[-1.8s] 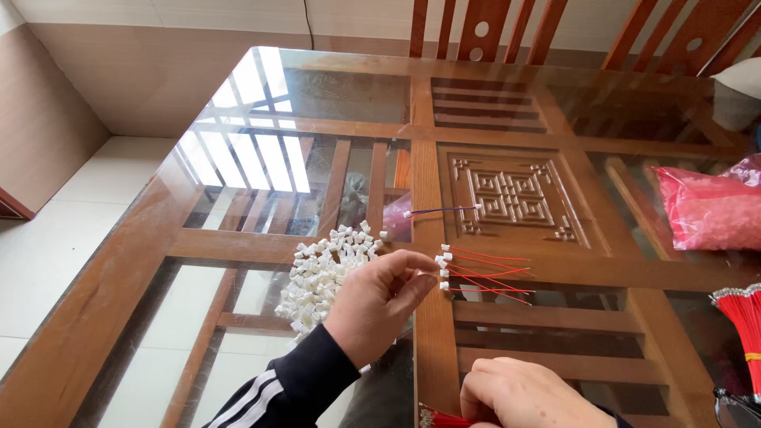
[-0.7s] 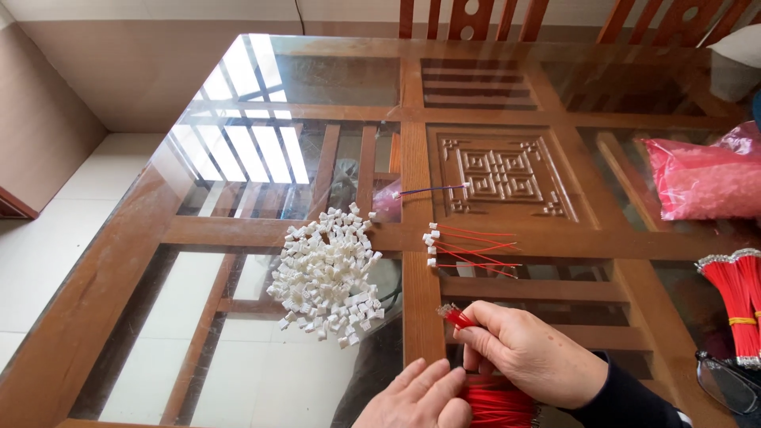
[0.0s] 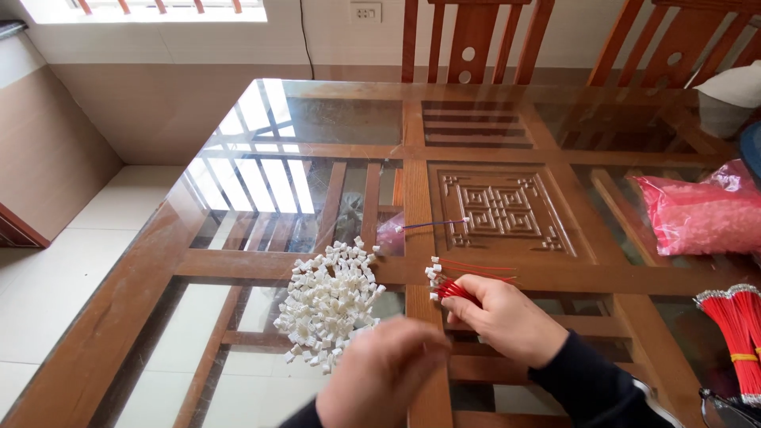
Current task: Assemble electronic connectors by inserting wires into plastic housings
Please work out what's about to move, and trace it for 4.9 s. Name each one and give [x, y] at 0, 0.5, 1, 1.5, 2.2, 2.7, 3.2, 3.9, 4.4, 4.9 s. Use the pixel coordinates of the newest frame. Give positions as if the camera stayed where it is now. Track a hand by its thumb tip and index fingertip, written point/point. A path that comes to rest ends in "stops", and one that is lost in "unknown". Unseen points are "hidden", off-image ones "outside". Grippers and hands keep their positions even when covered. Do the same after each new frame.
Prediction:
left hand: [444, 351]/[445, 353] [423, 292]/[429, 288] [428, 301]/[429, 307] [427, 304]/[429, 306] [427, 305]/[429, 311] [421, 303]/[431, 293] [426, 308]/[428, 294] stops
right hand: [445, 300]/[456, 319] [440, 295]/[448, 314] [440, 312]/[441, 324] [441, 310]/[449, 320] [439, 311]/[447, 320] [444, 308]/[449, 317] [443, 306]/[452, 322] [445, 308]/[458, 329] [445, 308]/[461, 326] [437, 305]/[446, 317]

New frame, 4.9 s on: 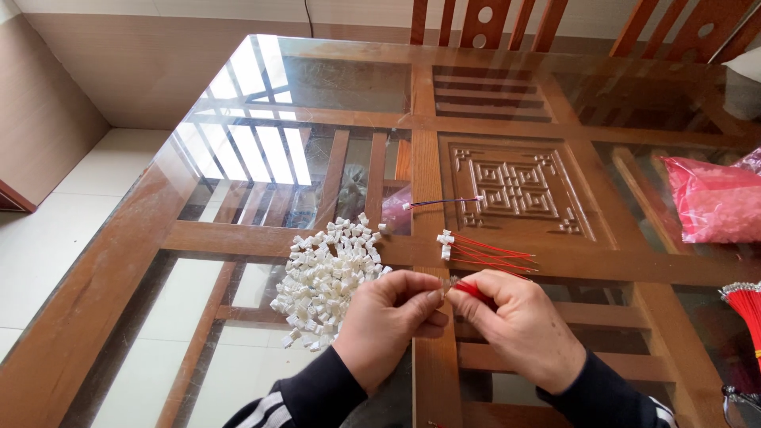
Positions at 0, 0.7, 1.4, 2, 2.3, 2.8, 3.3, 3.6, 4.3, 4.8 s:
small bunch of red wires: [467, 288] [506, 243] [480, 266] [493, 257] [493, 260] [492, 263] [495, 259] [516, 238] [501, 252] [488, 264]
left hand: [435, 291]/[440, 285] [374, 237]/[379, 240] [461, 273]/[462, 276] [453, 262]/[456, 267] [453, 267]/[460, 258] [454, 262]/[457, 266] [451, 267]/[457, 262] [438, 249]/[441, 246] [442, 254]/[446, 252] [443, 264]/[450, 260]
right hand: [451, 293]/[460, 307] [496, 250]/[488, 235] [471, 276]/[466, 283] [474, 267]/[469, 274] [473, 272]/[468, 278] [470, 274]/[470, 285] [474, 268]/[474, 279] [496, 242]/[494, 252] [482, 259]/[479, 266] [469, 275]/[470, 283]

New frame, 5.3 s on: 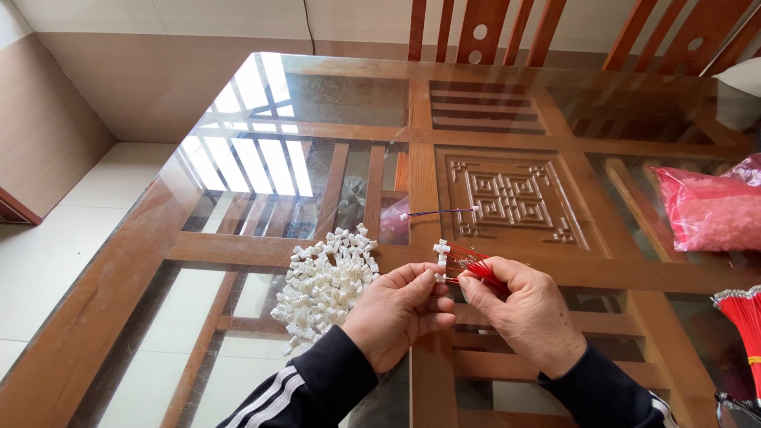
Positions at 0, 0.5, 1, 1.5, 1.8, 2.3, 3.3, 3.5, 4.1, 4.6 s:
small bunch of red wires: [480, 270] [477, 275] [475, 278] [466, 284] [466, 276] [498, 247] [468, 276] [475, 276] stops
white plastic connector housing: [439, 277] [441, 281] [442, 282] [437, 282] [435, 282] [422, 288] hidden hidden hidden hidden
left hand: [433, 272]/[442, 273] [435, 273]/[447, 276] [438, 272]/[446, 277] [443, 276]/[447, 279] [408, 280]/[408, 269] [402, 293]/[388, 272] [445, 286]/[444, 290] [441, 283]/[441, 282] [433, 277]/[442, 280] [440, 280]/[448, 284]
right hand: [465, 281]/[460, 282] [462, 287]/[463, 289] [464, 287]/[464, 295] [455, 290]/[456, 290] [464, 282]/[460, 273] [491, 258]/[486, 252] [457, 286]/[452, 293] [457, 288]/[456, 292] [457, 291]/[453, 287] [457, 290]/[454, 295]

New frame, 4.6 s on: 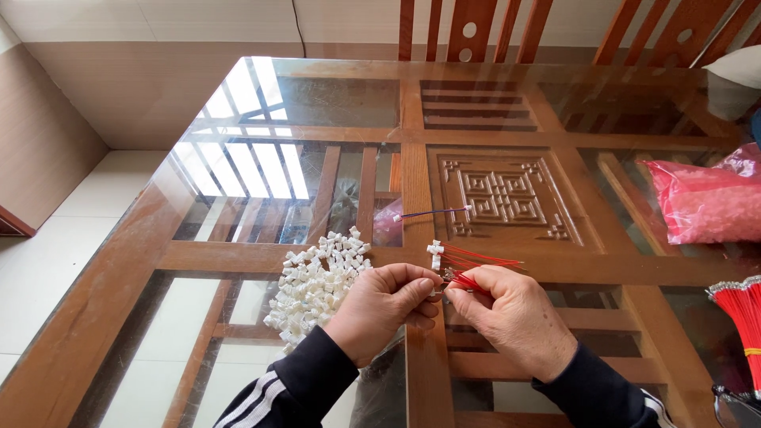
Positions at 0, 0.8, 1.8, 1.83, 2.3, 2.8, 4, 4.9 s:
small bunch of red wires: [466, 282] [465, 279] [463, 283] [463, 284] [460, 284] [462, 285] [483, 256] [478, 262]
white plastic connector housing: [433, 291] hidden hidden hidden hidden hidden [422, 285] [422, 280]
left hand: [434, 282]/[442, 285] [433, 283]/[438, 279] [433, 286]/[438, 281] [433, 286]/[439, 282] [435, 287]/[439, 284] [437, 285]/[439, 282] [420, 299]/[406, 298] [444, 279]/[447, 275]
right hand: [451, 291]/[449, 296] [454, 287]/[453, 292] [452, 290]/[465, 312] [452, 290]/[465, 312] [448, 291]/[452, 303] [446, 290]/[452, 300] [472, 266]/[459, 264] [473, 272]/[466, 282]

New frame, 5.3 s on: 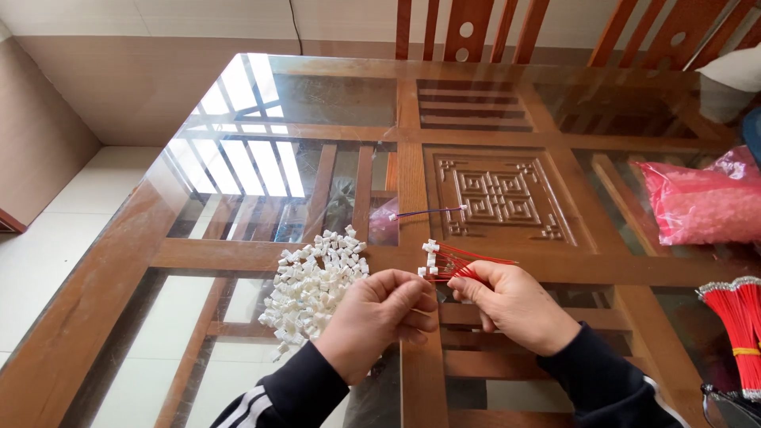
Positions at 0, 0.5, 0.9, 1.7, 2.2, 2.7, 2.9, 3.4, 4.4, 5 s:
small bunch of red wires: [465, 275] [453, 286] [464, 278] [453, 287] [461, 270] [486, 250] [461, 262] [444, 291] [454, 283] [453, 288]
white plastic connector housing: hidden hidden hidden hidden [437, 275] [427, 290] [427, 290] hidden hidden hidden
left hand: [423, 281]/[429, 292] [431, 292]/[430, 297] [419, 281]/[431, 279] [423, 284]/[429, 282] [399, 275]/[403, 264] [393, 346]/[383, 329] [393, 328]/[387, 326] [423, 297]/[423, 300] [420, 294]/[426, 283] [427, 309]/[421, 292]
right hand: [453, 282]/[455, 298] [439, 297]/[451, 316] [443, 293]/[447, 300] [436, 298]/[451, 312] [452, 278]/[447, 280] [475, 260]/[466, 249] [454, 274]/[450, 287] [432, 302]/[439, 319] [438, 298]/[439, 308] [436, 299]/[450, 320]

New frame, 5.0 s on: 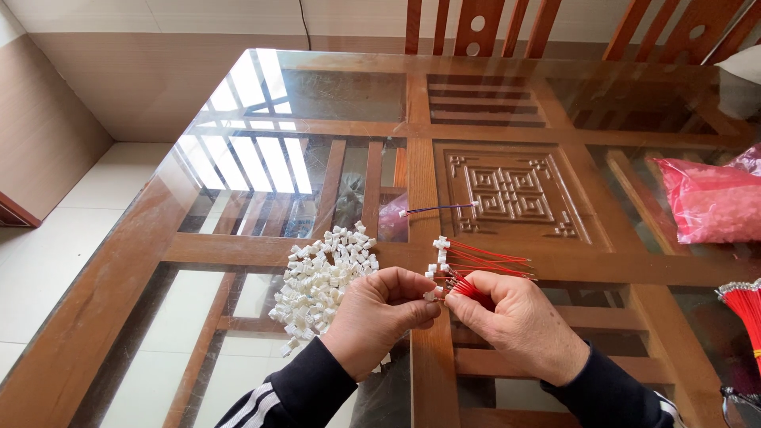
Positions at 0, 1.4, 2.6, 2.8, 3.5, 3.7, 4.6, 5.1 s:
small bunch of red wires: [465, 287] [463, 279] [594, 205] [583, 202] [463, 288] [468, 288] [468, 293] [473, 293]
white plastic connector housing: [385, 358] [385, 358] [385, 358] [385, 358] [385, 358] hidden hidden [442, 301]
left hand: [438, 308]/[432, 291] [397, 357]/[395, 329] [434, 285]/[435, 286] [437, 279]/[439, 278] [404, 374]/[394, 341] [412, 351]/[401, 345] [446, 306]/[448, 312] [439, 296]/[441, 291]
right hand: [448, 298]/[461, 318] [457, 284]/[451, 277] [571, 208]/[547, 204] [570, 209]/[546, 219] [457, 298]/[458, 306] [457, 300]/[458, 307] [457, 306]/[458, 311] [457, 305]/[463, 315]

